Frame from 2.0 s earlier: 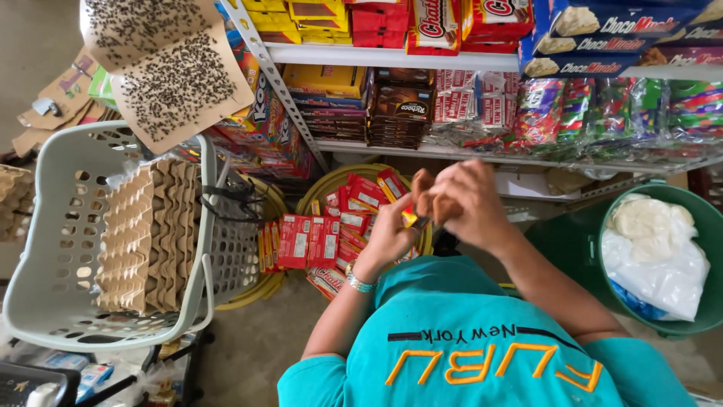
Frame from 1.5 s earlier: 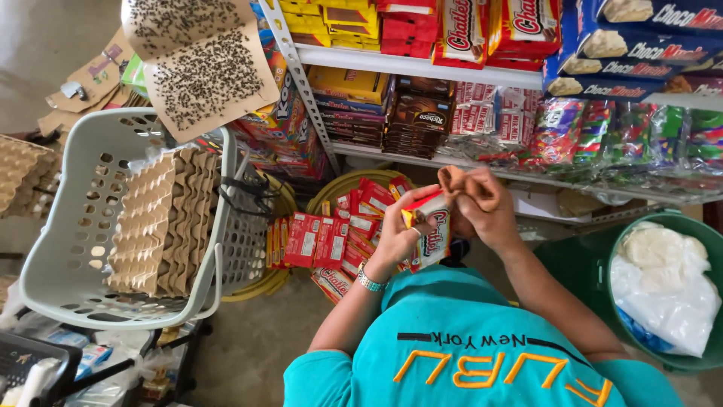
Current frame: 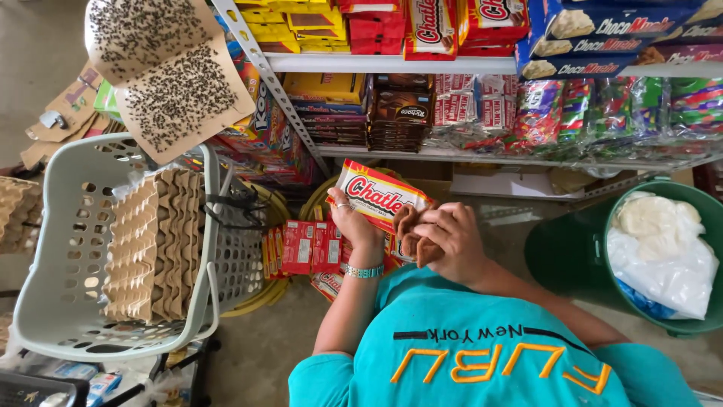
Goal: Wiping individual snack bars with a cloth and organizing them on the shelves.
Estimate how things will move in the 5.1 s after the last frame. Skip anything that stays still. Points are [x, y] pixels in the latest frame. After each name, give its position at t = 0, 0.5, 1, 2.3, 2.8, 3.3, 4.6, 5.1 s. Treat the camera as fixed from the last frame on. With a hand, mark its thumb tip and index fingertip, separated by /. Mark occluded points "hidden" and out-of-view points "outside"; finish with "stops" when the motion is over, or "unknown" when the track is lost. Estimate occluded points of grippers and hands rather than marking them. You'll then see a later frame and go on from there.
brown wiping cloth: [415, 235] [418, 222] [419, 225] [430, 227] [443, 227] [462, 227] [462, 170] [475, 192]
red and white Chatlet snack pack: [382, 198] [383, 200] [385, 200] [401, 234] [381, 196] [435, 181] outside outside
left hand: [331, 192]/[343, 193] [342, 191]/[360, 186] [340, 191]/[358, 190] [380, 181]/[396, 187] [331, 180]/[340, 183] [407, 212]/[382, 173] [452, 30]/[439, 20] [432, 45]/[429, 26]
right hand: [414, 244]/[412, 232] [412, 242]/[418, 216] [425, 256]/[420, 220] [419, 231]/[421, 225] [434, 242]/[437, 235] [456, 199]/[454, 191] [451, 155]/[448, 131] [466, 175]/[462, 158]

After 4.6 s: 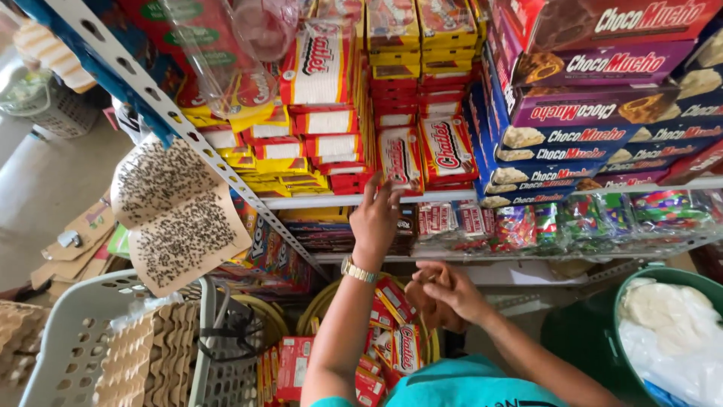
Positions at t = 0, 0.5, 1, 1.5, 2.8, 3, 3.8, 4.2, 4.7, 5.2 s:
brown wiping cloth: [433, 303] [449, 321] [448, 326] [443, 333] [454, 343] [449, 340] [370, 364] [381, 312] [394, 329] [396, 335]
red and white Chatlet snack pack: [400, 159] [390, 158] [394, 155] [398, 152] hidden hidden hidden [364, 198] stops
red and white Chatlet snack pack: [295, 366] [295, 366] [295, 366] [295, 366] [295, 366] [295, 366] [373, 323] [395, 345] [383, 343] [379, 368]
left hand: [402, 190]/[390, 183] [389, 197]/[385, 183] [388, 191]/[389, 174] [380, 184]/[390, 173] [330, 374]/[307, 370] [329, 375]/[301, 364] [343, 326]/[381, 318] [360, 333]/[397, 327] [370, 340]/[389, 337] [379, 348]/[376, 327]
right hand: [419, 289]/[415, 264] [438, 305]/[433, 287] [436, 312]/[433, 293] [435, 318]/[431, 299] [461, 318]/[443, 327] [454, 311]/[439, 321] [362, 370]/[355, 365] [370, 318]/[376, 314] [382, 342]/[383, 334] [385, 342]/[386, 336]

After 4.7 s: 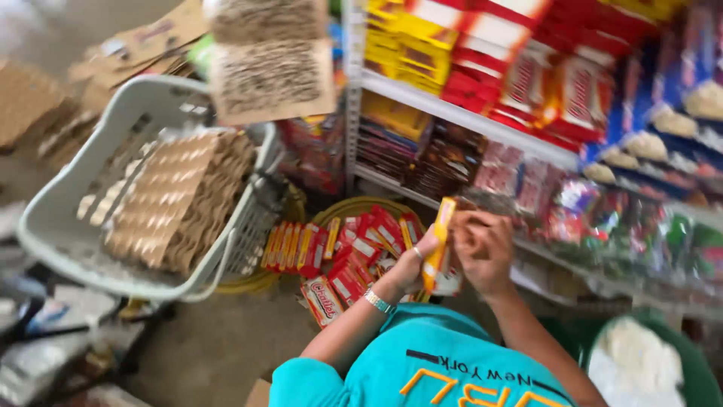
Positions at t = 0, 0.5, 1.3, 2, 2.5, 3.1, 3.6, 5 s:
brown wiping cloth: [469, 232] [465, 240] [447, 258] [454, 265] [450, 274] [474, 279] [469, 248] [429, 286]
red and white Chatlet snack pack: [441, 246] [432, 263] [423, 281] [442, 280] [438, 290] [442, 262] [442, 281] [428, 252]
left hand: [430, 238]/[447, 245] [440, 246]/[443, 229] [427, 243]/[429, 251] [436, 238]/[463, 242] [425, 244]/[449, 274] [441, 248]/[418, 227] [449, 255]/[431, 232] [402, 230]/[430, 243]
right hand: [451, 239]/[456, 232] [451, 242]/[455, 237] [443, 265]/[444, 259] [450, 271]/[450, 263] [447, 277]/[450, 268] [457, 260]/[471, 260] [461, 247]/[471, 242] [423, 299]/[427, 284]

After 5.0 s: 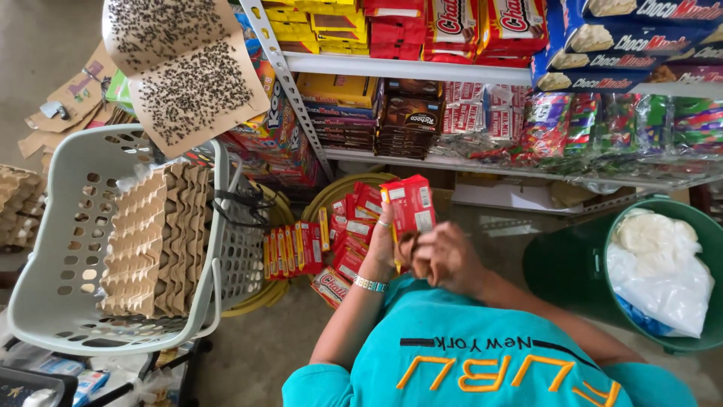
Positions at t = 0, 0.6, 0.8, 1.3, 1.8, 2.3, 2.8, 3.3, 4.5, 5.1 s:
brown wiping cloth: [417, 253] [424, 225] [449, 190] [456, 200] [445, 204] [448, 196] [470, 211] [455, 205] [480, 193] [483, 206]
red and white Chatlet snack pack: [410, 217] [427, 206] [423, 218] [403, 194] [403, 186] [399, 185] [407, 183] [419, 197] [419, 219] [441, 200]
left hand: [379, 204]/[410, 207] [427, 235]/[431, 197] [436, 232]/[434, 198] [389, 180]/[388, 180] [407, 187]/[414, 187] [407, 194]/[406, 189] [392, 174]/[403, 176] [414, 182]/[429, 192] [427, 201]/[449, 209] [450, 226]/[439, 170]
right hand: [414, 268]/[414, 252] [418, 220]/[420, 222] [444, 199]/[448, 199] [440, 200]/[449, 189] [440, 203]/[447, 208] [447, 196]/[451, 203] [460, 194]/[465, 190] [446, 202]/[447, 206] [476, 207]/[477, 167] [469, 196]/[481, 173]

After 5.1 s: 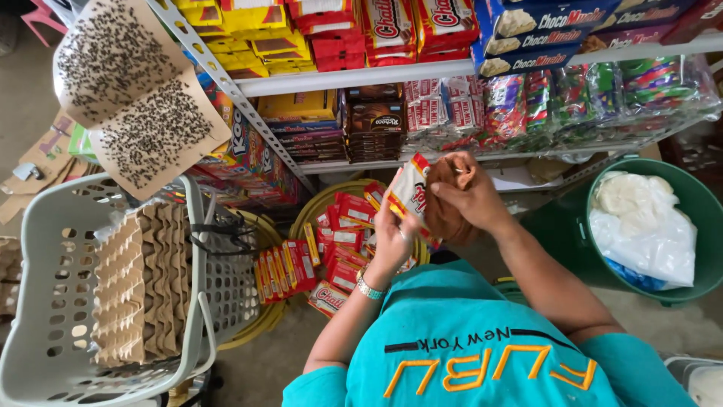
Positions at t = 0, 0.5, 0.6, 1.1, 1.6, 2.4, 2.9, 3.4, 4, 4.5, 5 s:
brown wiping cloth: [450, 198] [430, 189] [435, 180] [433, 211] [438, 196] [456, 180] [411, 93] [405, 91] [433, 187] [437, 224] [445, 226]
red and white Chatlet snack pack: [412, 198] [406, 204] [412, 211] [383, 199] [381, 196] [419, 116] [386, 7] outside [389, 15] stops
left hand: [413, 223]/[399, 171] [396, 207]/[407, 195] [390, 209]/[400, 195] [340, 199]/[350, 190] [332, 192]/[349, 184] [435, 181]/[403, 119] [379, 49]/[376, 38] [374, 32]/[373, 22] [368, 176]/[351, 146] [358, 269]/[332, 242] [359, 262]/[363, 250]
right hand: [435, 190]/[443, 166] [409, 188]/[413, 173] [419, 173]/[424, 160] [430, 199]/[424, 196] [429, 201]/[433, 190] [439, 175]/[448, 150] [406, 85]/[421, 37] [397, 94]/[403, 32] [419, 177]/[420, 151] [432, 220]/[429, 202] [439, 221]/[439, 204]

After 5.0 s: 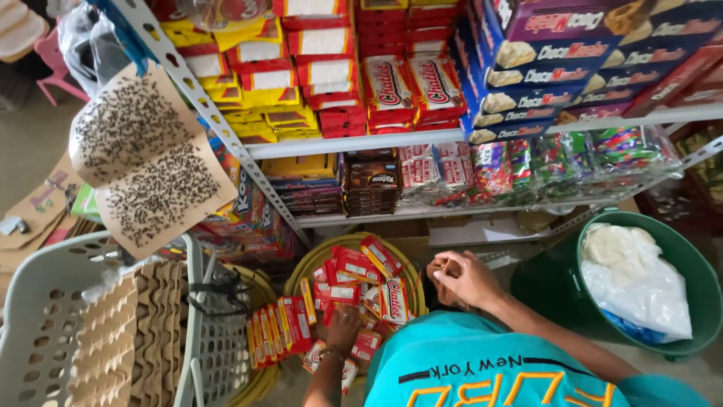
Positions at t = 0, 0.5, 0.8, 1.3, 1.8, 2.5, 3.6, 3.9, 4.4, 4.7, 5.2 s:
brown wiping cloth: [445, 280] [444, 281] [443, 278] [437, 297] [440, 285] [414, 276] [393, 255] [396, 302] [413, 251] [412, 234] [397, 253]
red and white Chatlet snack pack: [300, 323] [300, 323] [300, 323] [300, 323] [300, 323] [349, 292] [383, 252] [380, 238] [391, 261] [390, 259] [368, 229]
left hand: [357, 322]/[360, 308] [355, 331]/[361, 309] [352, 331]/[353, 310] [304, 316]/[288, 312] [304, 327]/[283, 332] [343, 313]/[343, 304] [358, 237]/[384, 223] [370, 242]/[387, 225] [408, 275]/[406, 242] [390, 275]/[397, 238] [359, 241]/[349, 215]
right hand: [439, 276]/[438, 259] [439, 273]/[440, 258] [436, 272]/[437, 259] [422, 279]/[423, 267] [425, 258]/[435, 257] [404, 248]/[409, 251] [379, 275]/[372, 261] [383, 315]/[382, 299] [396, 244]/[403, 240] [407, 237]/[410, 231] [402, 248]/[405, 251]

